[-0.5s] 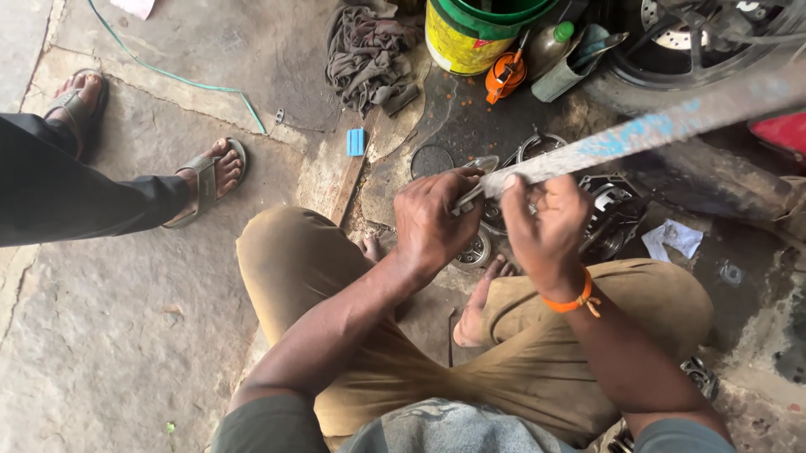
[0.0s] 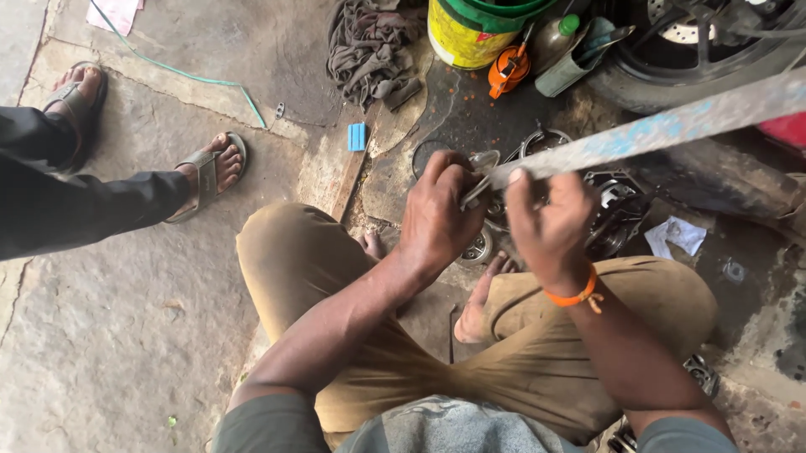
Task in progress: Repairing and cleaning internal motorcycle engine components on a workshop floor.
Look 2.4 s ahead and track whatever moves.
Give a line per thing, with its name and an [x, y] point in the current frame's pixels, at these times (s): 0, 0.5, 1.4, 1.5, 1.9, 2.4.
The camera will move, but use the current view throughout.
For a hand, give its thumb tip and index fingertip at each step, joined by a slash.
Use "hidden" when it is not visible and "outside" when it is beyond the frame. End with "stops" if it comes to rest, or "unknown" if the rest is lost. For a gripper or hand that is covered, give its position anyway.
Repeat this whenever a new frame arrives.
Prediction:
long hacksaw blade with blue paint: [649, 131] [647, 130] [651, 145] [625, 166] [621, 165] [696, 126]
left hand: [487, 198]/[475, 177] [483, 195]/[475, 178] [492, 194]/[476, 189] stops
right hand: [506, 182]/[515, 199] [510, 182]/[517, 188] [516, 176]/[521, 168] [491, 191]/[493, 183] [491, 194]/[492, 188] [559, 160]/[572, 132]

